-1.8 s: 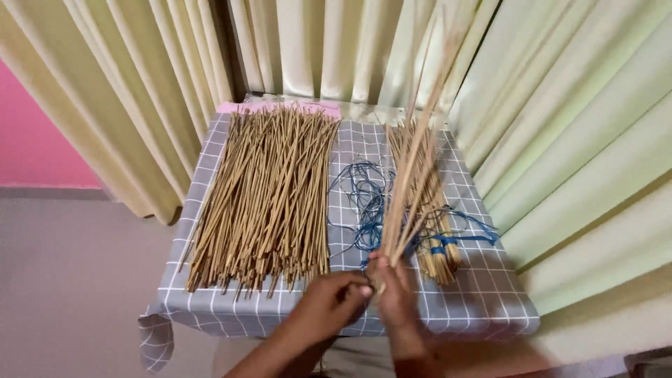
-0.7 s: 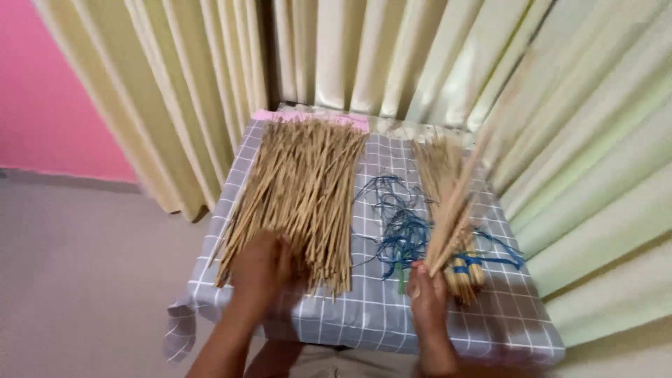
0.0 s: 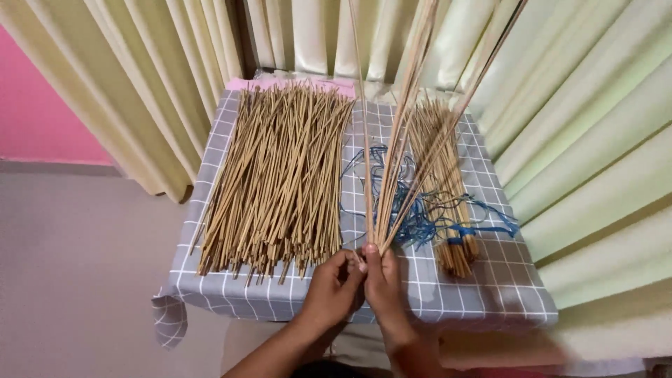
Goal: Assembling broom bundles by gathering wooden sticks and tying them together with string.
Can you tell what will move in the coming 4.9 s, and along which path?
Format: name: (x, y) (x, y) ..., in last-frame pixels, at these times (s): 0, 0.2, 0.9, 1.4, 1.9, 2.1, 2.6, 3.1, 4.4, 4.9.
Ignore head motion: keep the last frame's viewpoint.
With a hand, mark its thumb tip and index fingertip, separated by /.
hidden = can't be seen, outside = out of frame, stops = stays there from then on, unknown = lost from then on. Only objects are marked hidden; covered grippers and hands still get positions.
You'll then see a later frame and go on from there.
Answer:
loose bunch of thin sticks: (401, 147) (444, 161) (411, 145) (398, 149) (402, 148) (441, 154) (465, 150) (414, 166) (451, 158) (394, 170)
left hand: (365, 264)/(368, 272) (314, 238)/(322, 232) (356, 269)/(368, 262) (361, 259)/(358, 266) (349, 245)/(351, 250) (250, 203)/(258, 204) (242, 211)/(238, 198) (375, 267)/(382, 265) (246, 214)/(245, 213) (352, 258)/(361, 258)
right hand: (373, 247)/(361, 248) (408, 236)/(397, 238) (381, 240)/(370, 237) (368, 245)/(357, 233) (372, 246)/(360, 242) (410, 240)/(399, 237) (419, 241)/(408, 238) (373, 250)/(356, 236) (412, 238)/(404, 228) (358, 270)/(350, 252)

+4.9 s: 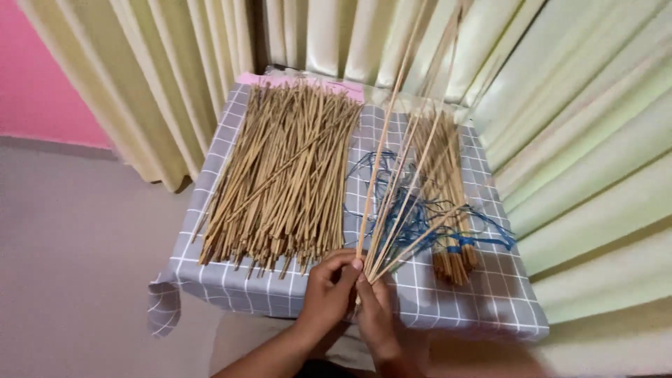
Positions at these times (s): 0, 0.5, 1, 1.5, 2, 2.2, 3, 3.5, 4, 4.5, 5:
loose bunch of thin sticks: (404, 178) (467, 162) (466, 180) (400, 176) (478, 176) (472, 173) (402, 195) (406, 200) (479, 171) (477, 170) (375, 205)
left hand: (358, 262)/(366, 262) (191, 182)/(205, 181) (213, 183)/(214, 173) (363, 259)/(359, 281) (183, 167)/(193, 167) (199, 192)/(211, 190) (374, 276)/(383, 274) (278, 214)/(296, 227) (208, 186)/(209, 202) (206, 211)/(210, 210) (366, 287)/(372, 282)
right hand: (361, 274)/(353, 256) (421, 250)/(412, 238) (421, 254)/(410, 244) (362, 274)/(348, 264) (433, 253)/(419, 256) (426, 253)/(412, 259) (371, 281)/(358, 268) (394, 271)/(378, 288) (433, 257)/(416, 262) (433, 258)/(416, 264) (370, 283)/(352, 283)

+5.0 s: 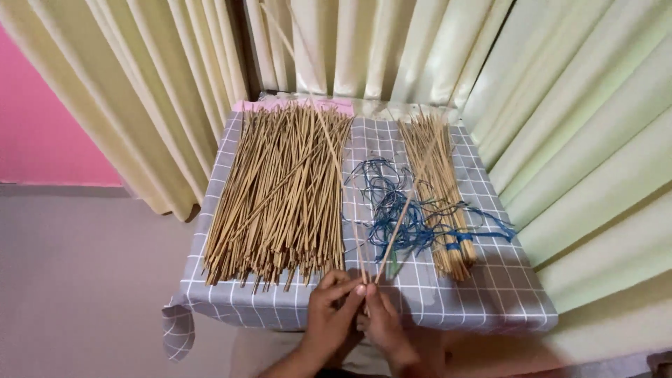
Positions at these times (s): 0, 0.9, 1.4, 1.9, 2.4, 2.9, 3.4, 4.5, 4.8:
loose bunch of thin sticks: (368, 210) (383, 214) hidden hidden hidden hidden hidden hidden hidden
single thin stick: (338, 163) (228, 203) (211, 195) (334, 226) (348, 241) (249, 218) (317, 182) hidden hidden
left hand: (363, 288)/(370, 283) (248, 261)/(260, 262) (226, 274)/(232, 261) (331, 285)/(339, 274) (343, 297)/(351, 279) (273, 287)/(272, 273) (317, 210)/(316, 201) (318, 296)/(321, 291) (333, 286)/(336, 280)
right hand: (373, 286)/(357, 288) (374, 273)/(355, 276) (343, 215)/(345, 209) (329, 299)/(326, 269) (360, 285)/(355, 289) (350, 208)/(345, 200) (363, 227)/(360, 219) (451, 231)/(451, 215) (468, 241)/(468, 247)

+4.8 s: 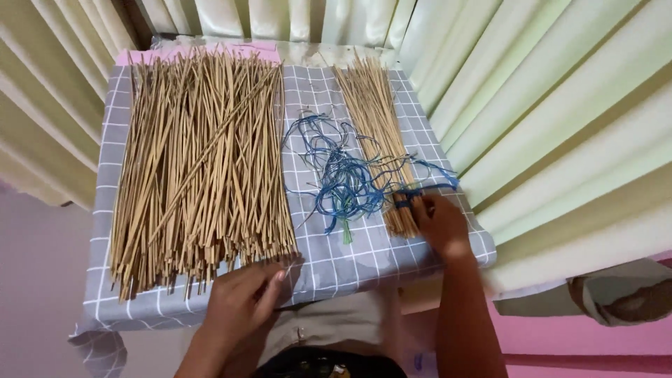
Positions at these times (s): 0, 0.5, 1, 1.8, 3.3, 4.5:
thick bundle of sticks: (388, 136) (415, 98) (435, 96) (305, 86) (304, 127) (347, 126)
blue tie string: (422, 190) (462, 153) (501, 138) (349, 210) (316, 242) (368, 251)
left hand: (281, 278)/(283, 270) (282, 275)/(287, 261) (282, 277)/(287, 268) (343, 234)/(330, 193) (302, 245)/(303, 253) (114, 282)/(147, 304)
right hand: (417, 200)/(417, 204) (466, 169)/(462, 161) (509, 161)/(512, 139) (356, 228)/(354, 207) (317, 268)/(325, 228) (371, 273)/(351, 232)

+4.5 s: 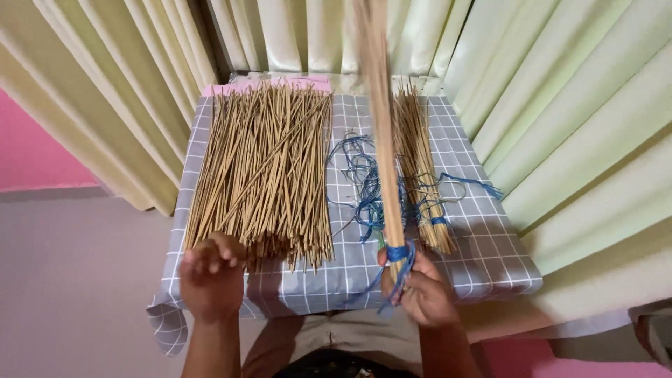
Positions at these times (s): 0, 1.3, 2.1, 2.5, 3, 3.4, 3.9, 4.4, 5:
thick bundle of sticks: (383, 142) (153, 237) (115, 265) (127, 270) (140, 265) (152, 258) (152, 240) (123, 205) (301, 156)
blue tie string: (397, 254) (305, 262) (562, 233) (513, 69) (385, 168) (396, 165) (396, 165) (396, 165) hidden
left hand: (190, 253)/(211, 276) (214, 225)/(223, 251) (149, 245)/(164, 272) (163, 249)/(176, 274) (185, 251)/(192, 276) (199, 245)/(203, 270) (222, 239)/(223, 263) (214, 223)/(212, 251) (329, 200)/(339, 194)
right hand: (398, 273)/(382, 235) (505, 231)/(500, 234) (586, 200)/(581, 207) (525, 26)/(531, 49) (390, 174)/(386, 157) (463, 191)/(457, 166) (426, 174)/(417, 169) (424, 189)/(408, 170) (328, 269)/(318, 275)

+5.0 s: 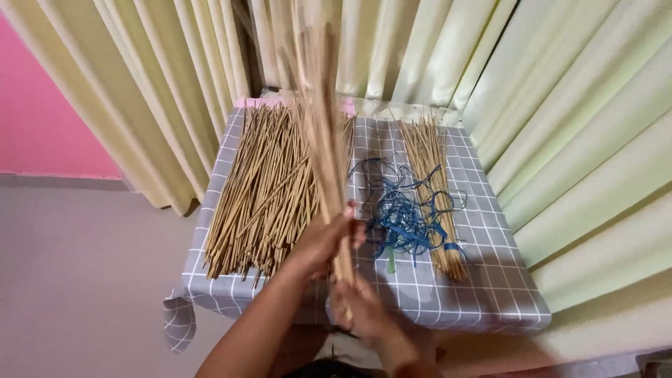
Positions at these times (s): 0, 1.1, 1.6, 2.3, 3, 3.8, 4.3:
thick bundle of sticks: (328, 168) (402, 153) (428, 149) (445, 157) (412, 149) (441, 163) (425, 156)
left hand: (351, 210)/(360, 207) (347, 258)/(351, 253) (352, 256)/(356, 248) (353, 257)/(357, 252) (366, 260)/(361, 262) (316, 232)/(311, 237) (341, 237)/(333, 239)
right hand: (340, 278)/(330, 283) (375, 237)/(372, 238) (379, 232)/(376, 228) (381, 231)/(379, 231) (367, 239)/(368, 232) (376, 232)/(378, 230) (369, 237)/(369, 229)

